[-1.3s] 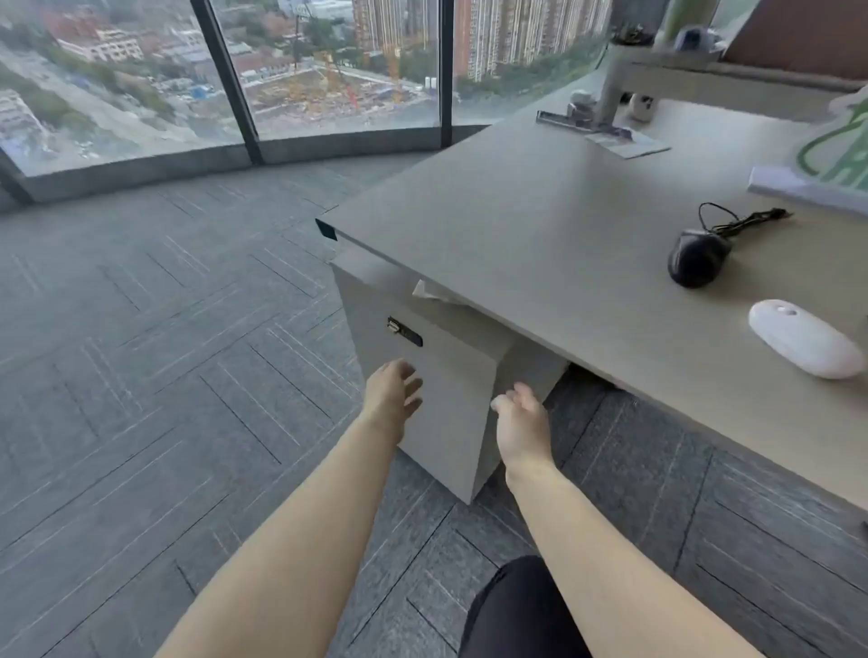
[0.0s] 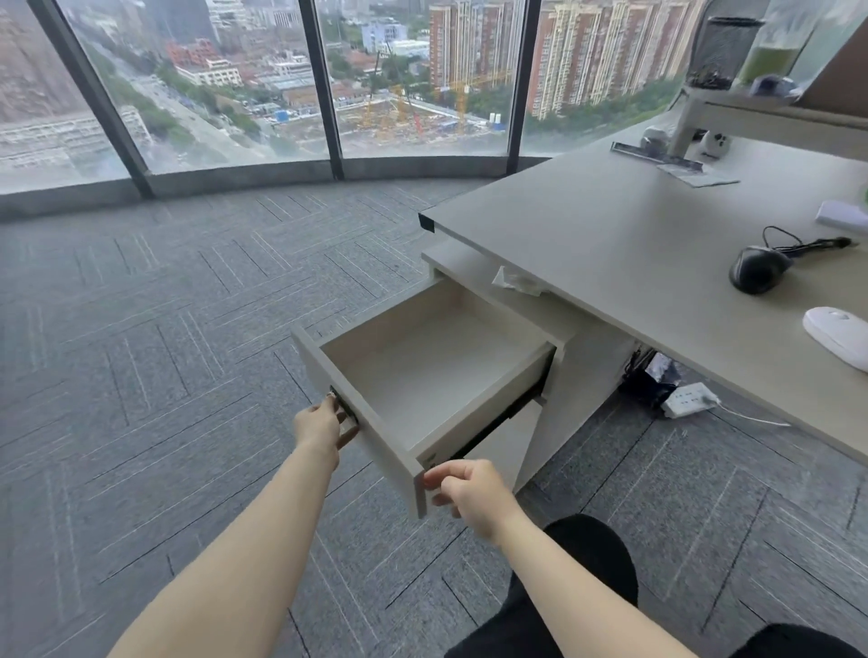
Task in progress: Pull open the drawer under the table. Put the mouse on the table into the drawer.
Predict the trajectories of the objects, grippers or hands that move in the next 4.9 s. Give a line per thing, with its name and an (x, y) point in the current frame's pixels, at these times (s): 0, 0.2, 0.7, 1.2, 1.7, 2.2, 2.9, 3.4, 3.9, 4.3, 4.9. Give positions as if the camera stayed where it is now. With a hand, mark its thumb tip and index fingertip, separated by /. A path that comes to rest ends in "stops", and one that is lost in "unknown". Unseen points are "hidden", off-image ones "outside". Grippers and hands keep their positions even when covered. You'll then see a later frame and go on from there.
beige desk drawer: (423, 380) (404, 392) (424, 376) stops
black wired mouse: (758, 269) (758, 269) (758, 269) (772, 260) (753, 235) (494, 201) (409, 363) (407, 376) stops
white wireless mouse: (838, 335) (838, 335) (838, 335) (838, 328) outside (589, 255) (459, 366) (465, 369) (471, 372) stops
black wired mouse: hidden hidden outside outside outside outside outside outside outside outside (786, 145)
left hand: (338, 398)/(344, 401) (307, 414)/(315, 418) (500, 293)/(501, 273) (788, 271)/(757, 242) (763, 245)/(733, 223) (495, 213)/(474, 182) (418, 375)/(398, 354) (539, 266)/(543, 255) outside outside (790, 183)/(792, 102)
right hand: (447, 487)/(420, 489) (419, 510)/(390, 514) (736, 340)/(718, 310) (818, 340)/(850, 301) (844, 324)/outside (567, 266)/(585, 237) (460, 377)/(467, 351) (600, 262)/(585, 263) outside outside outside

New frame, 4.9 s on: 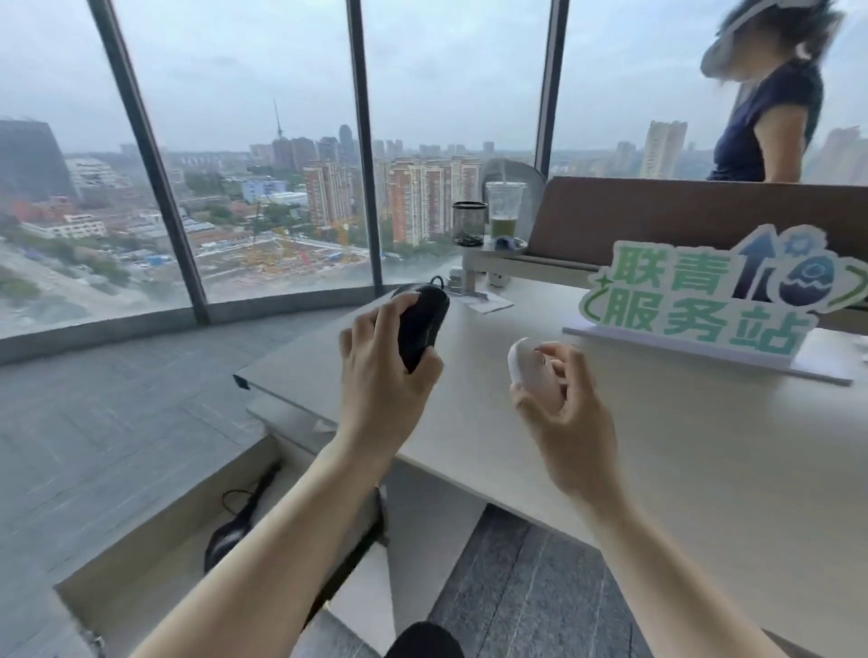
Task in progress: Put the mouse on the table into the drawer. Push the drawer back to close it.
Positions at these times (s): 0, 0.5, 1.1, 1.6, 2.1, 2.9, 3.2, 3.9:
beige desk drawer: (197, 549) (197, 549) (197, 549) (197, 549) (189, 587) (280, 489) (296, 473) (303, 469)
black wired mouse: (420, 323) (141, 517) (154, 605) (152, 638) (152, 638) hidden hidden hidden
white wireless mouse: (534, 376) (225, 519) (250, 576) (242, 585) (242, 585) hidden hidden hidden
left hand: (426, 350)/(412, 297) (159, 526)/(128, 499) (185, 632)/(158, 611) (65, 605)/(80, 578) outside/(83, 645) (264, 515)/(253, 492) (300, 488)/(289, 468) (311, 493)/(313, 473)
right hand: (513, 386)/(533, 350) (211, 533)/(228, 499) (245, 594)/(259, 558) (247, 593)/(232, 594) outside (325, 549)/(341, 541) (352, 512)/(385, 495) (370, 512)/(382, 511)

